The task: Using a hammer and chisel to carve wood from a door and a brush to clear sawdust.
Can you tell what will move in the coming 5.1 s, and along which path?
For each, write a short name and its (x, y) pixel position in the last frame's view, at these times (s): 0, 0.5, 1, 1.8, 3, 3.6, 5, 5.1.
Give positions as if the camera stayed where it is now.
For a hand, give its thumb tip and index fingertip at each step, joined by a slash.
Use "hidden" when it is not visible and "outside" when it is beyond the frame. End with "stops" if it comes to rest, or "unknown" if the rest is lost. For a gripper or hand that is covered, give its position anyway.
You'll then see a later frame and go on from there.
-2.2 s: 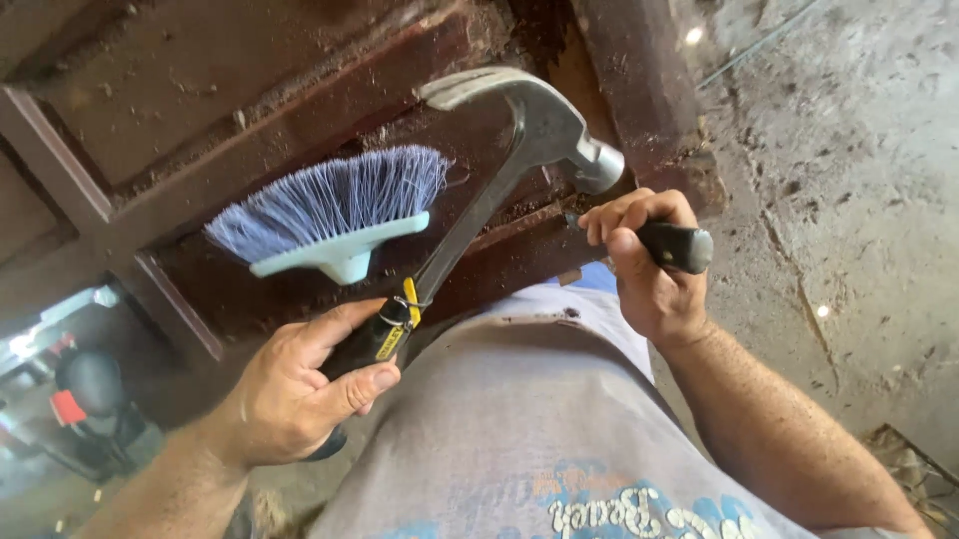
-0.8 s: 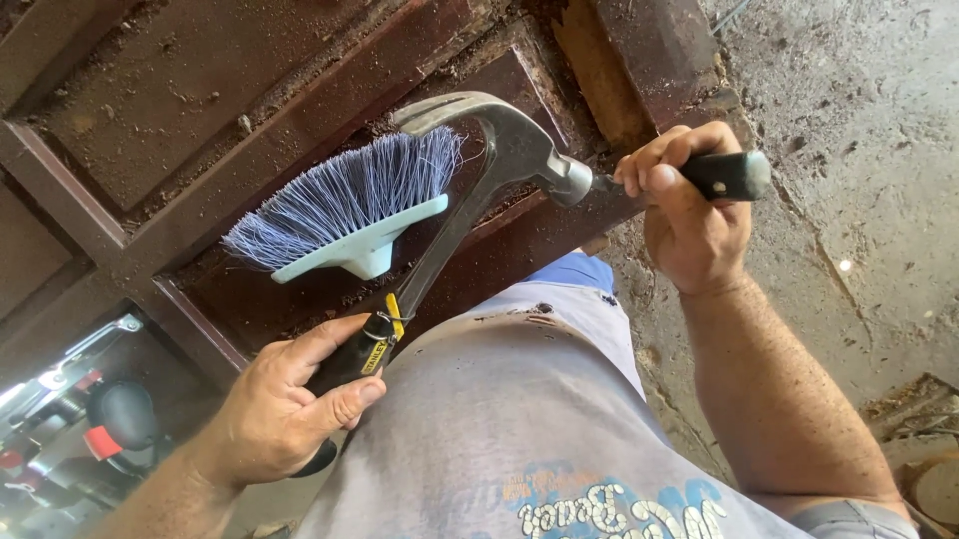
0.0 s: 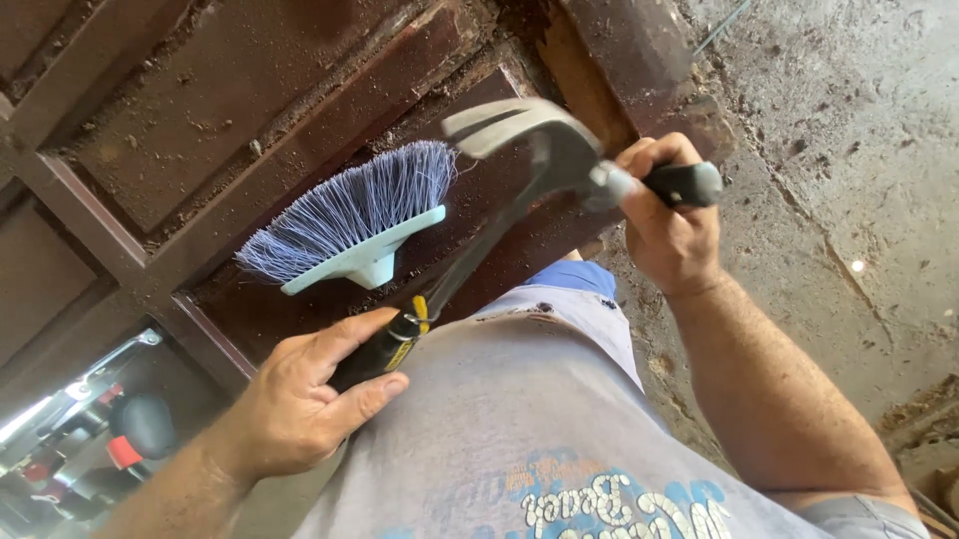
claw hammer with black and yellow grip: (450, 280) (546, 285) (525, 286) (410, 279) (412, 247) (420, 250) (400, 268) (404, 272)
chisel with black handle: (659, 186) (657, 186) (641, 194) (547, 263) (610, 101) (601, 119) (719, 160) (694, 141)
left hand: (396, 386)/(398, 312) (453, 358)/(454, 281) (431, 339)/(435, 274) (376, 352)/(359, 294) (396, 339)/(370, 282) (400, 336)/(372, 270) (376, 362)/(357, 305) (378, 364)/(364, 306)
right hand: (610, 180)/(630, 176) (606, 185)/(627, 182) (595, 193)/(615, 194) (514, 264)/(515, 250) (573, 132)/(587, 130) (568, 150)/(578, 143) (686, 180)/(689, 162) (670, 159)/(669, 153)

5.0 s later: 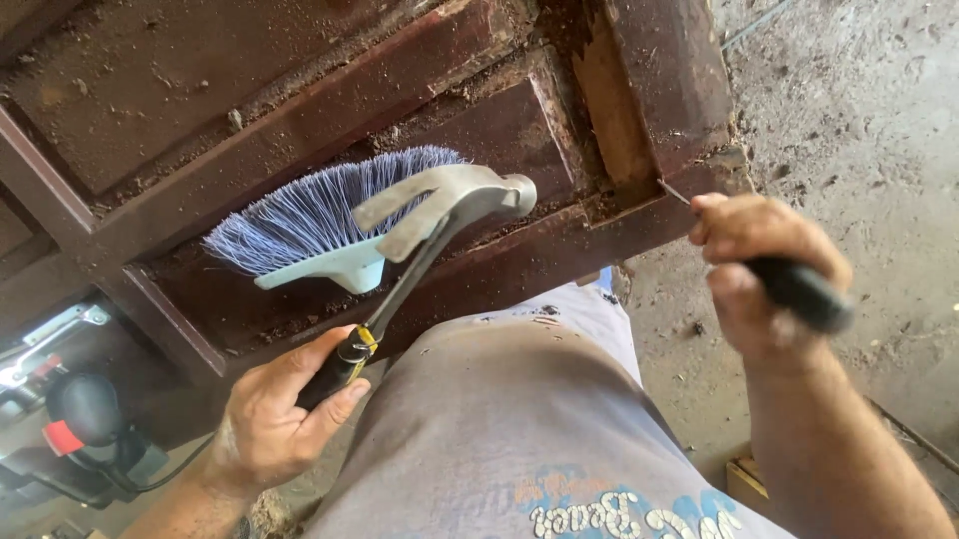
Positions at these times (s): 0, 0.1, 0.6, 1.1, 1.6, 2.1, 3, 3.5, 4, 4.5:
claw hammer with black and yellow grip: (396, 296) (400, 302) (405, 291) (386, 257) (357, 229) (454, 158) stops
chisel with black handle: (761, 266) (737, 236) (696, 177) (766, 179) (766, 264) (685, 372) (766, 227) (696, 189) (673, 164) (615, 132)
left hand: (358, 391)/(343, 328) (360, 393)/(351, 330) (368, 380)/(357, 317) (356, 339)/(355, 294) (329, 309)/(293, 285) (589, 306)/(600, 299) (690, 267)/(670, 239) (649, 327)/(635, 309) (630, 330)/(622, 307) (690, 277)/(681, 264)
right hand: (722, 278)/(728, 259) (708, 248)/(707, 241) (680, 162)/(678, 185) (833, 160)/(774, 149) (815, 306)/(779, 239) (734, 436)/(730, 498) (832, 239)/(778, 211) (739, 200)/(708, 181) (721, 160)/(676, 152) (656, 98)/(601, 131)

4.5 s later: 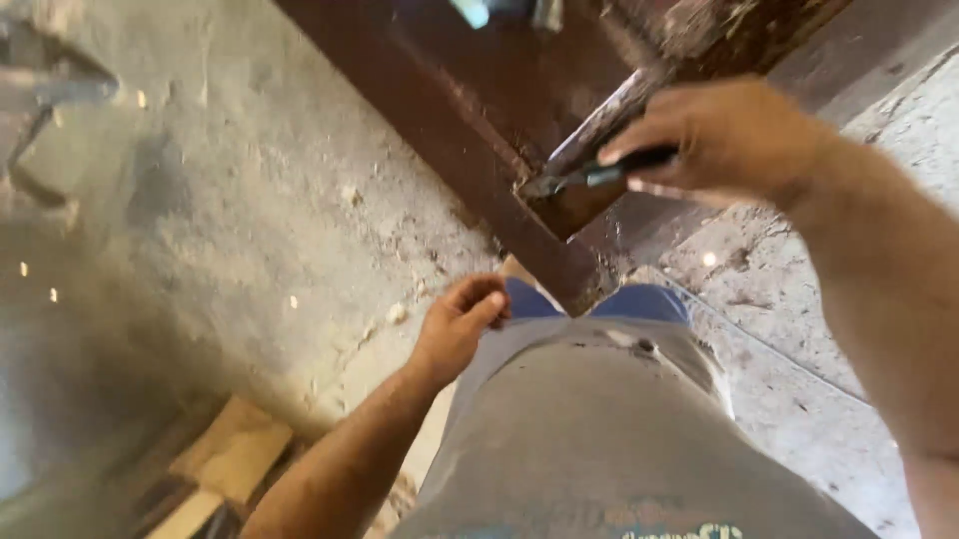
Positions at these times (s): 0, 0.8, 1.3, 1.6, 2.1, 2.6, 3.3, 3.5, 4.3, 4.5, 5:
chisel with black handle: (607, 171) (579, 142) (578, 144) (570, 149) (602, 171) (590, 168) (639, 197) (631, 215) (874, 227) (887, 244) (867, 255)
left hand: (498, 297)/(507, 288) (508, 230)/(494, 228) (506, 234)/(495, 221) (506, 235)/(492, 219) (504, 230)/(493, 216) (506, 231)/(496, 223) (499, 239)/(500, 238) (504, 250)/(494, 261) (558, 199)/(556, 219) (579, 199)/(574, 194) (540, 203)/(590, 165)
right hand: (646, 191)/(605, 160) (610, 147)/(581, 124) (606, 147)/(575, 132) (604, 142)/(569, 126) (639, 174)/(617, 149) (610, 179)/(592, 149) (676, 214)/(652, 184) (651, 236)/(646, 201) (874, 267)/(921, 239) (889, 284)/(937, 258) (864, 301)/(911, 269)

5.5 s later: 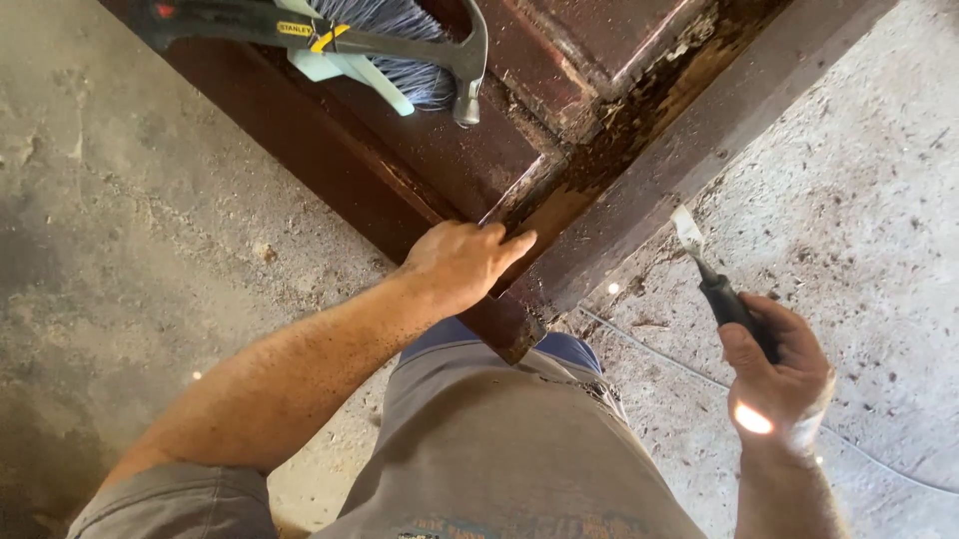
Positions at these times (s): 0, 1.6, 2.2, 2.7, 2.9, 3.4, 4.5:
claw hammer with black and yellow grip: (360, 42) (509, 183) (668, 246) (813, 76) (865, 31) outside outside
chisel with black handle: (724, 298) hidden (877, 424) (918, 384) (958, 347) outside outside
left hand: (466, 263)/(534, 230) (513, 296)/(486, 278) (728, 372)/(714, 358) (852, 178)/(822, 177) (908, 114)/(876, 120) outside outside

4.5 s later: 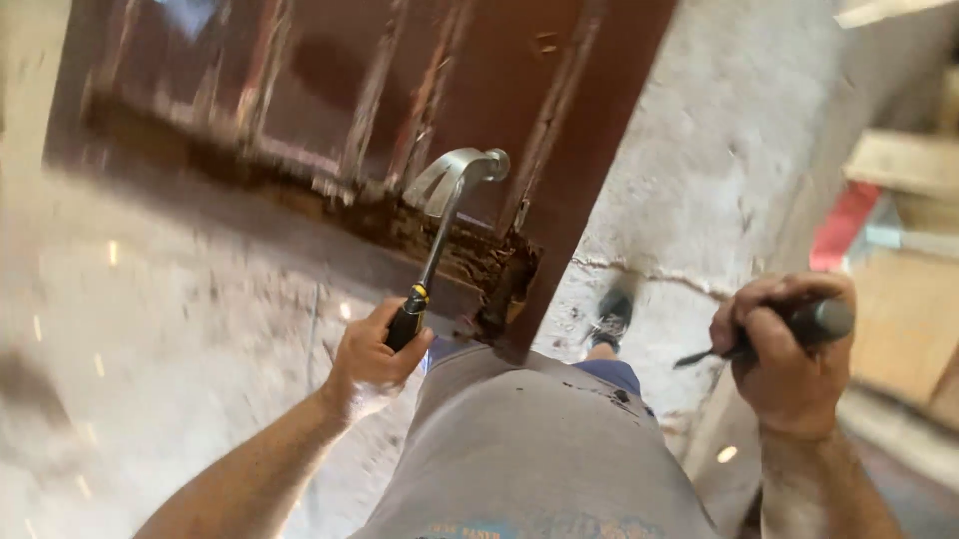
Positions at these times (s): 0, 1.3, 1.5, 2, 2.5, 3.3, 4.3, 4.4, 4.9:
claw hammer with black and yellow grip: (429, 273) (615, 429) (638, 443) (623, 454) (603, 462) (578, 462) (589, 408) (599, 423) (645, 434)
chisel with black handle: (764, 335) (492, 214) (482, 253) (465, 274) (476, 295) (489, 287) (507, 290) (514, 294) (523, 317)
left hand: (428, 335)/(419, 331) (688, 446)/(679, 455) (717, 457)/(714, 470) (694, 473)/(683, 480) (668, 482)/(668, 498) (646, 489)/(627, 497) (647, 480)/(602, 463) (652, 489)/(605, 479) (663, 491)/(630, 485)
right hand: (748, 326)/(781, 302) (474, 240)/(462, 228) (473, 263)/(447, 262) (445, 284)/(431, 270) (458, 307)/(462, 294) (490, 312)/(485, 311) (518, 316)/(518, 320) (524, 318)/(519, 317) (533, 335)/(525, 337)

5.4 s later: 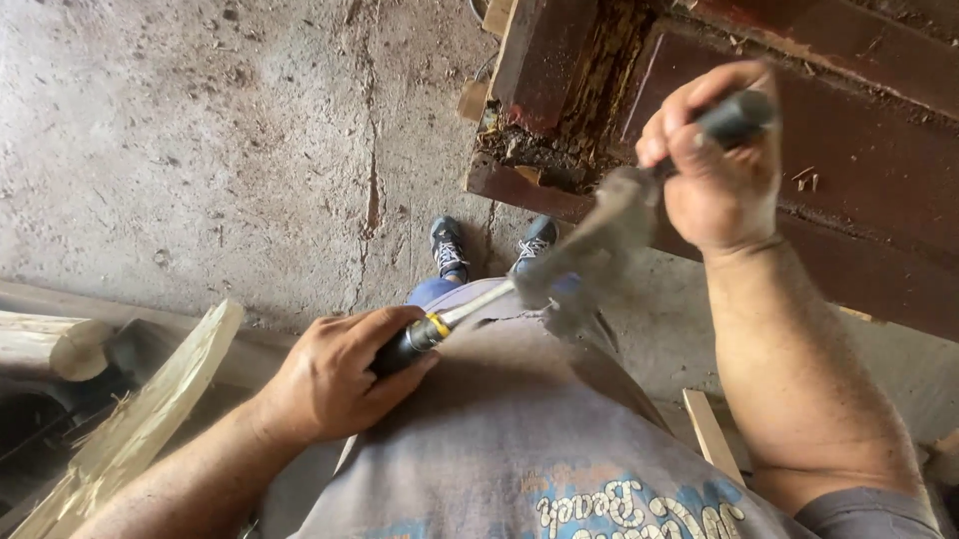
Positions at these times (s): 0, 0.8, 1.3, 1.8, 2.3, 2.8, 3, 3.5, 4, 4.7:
claw hammer with black and yellow grip: (472, 305) (429, 305) (434, 304) (436, 299) (461, 277) (470, 287) (459, 283) (462, 285) (466, 288) (488, 299)
chisel with black handle: (689, 147) (644, 157) (639, 163) (626, 158) (629, 160) (651, 151) (641, 150) (642, 146) (643, 152) (611, 184)
left hand: (434, 361)/(420, 321) (410, 370)/(399, 332) (416, 366)/(406, 332) (415, 360)/(404, 323) (433, 346)/(420, 300) (441, 352)/(431, 313) (435, 350)/(422, 307) (434, 351)/(425, 313) (437, 354)/(428, 315) (438, 355)/(436, 315)
right hand: (673, 138)/(691, 109) (613, 144)/(632, 129) (605, 153)/(626, 136) (589, 151)/(600, 132) (586, 162)/(596, 139) (595, 158)/(602, 141) (591, 162)/(600, 138) (591, 156)/(597, 132) (590, 163)/(596, 140) (568, 193)/(576, 180)

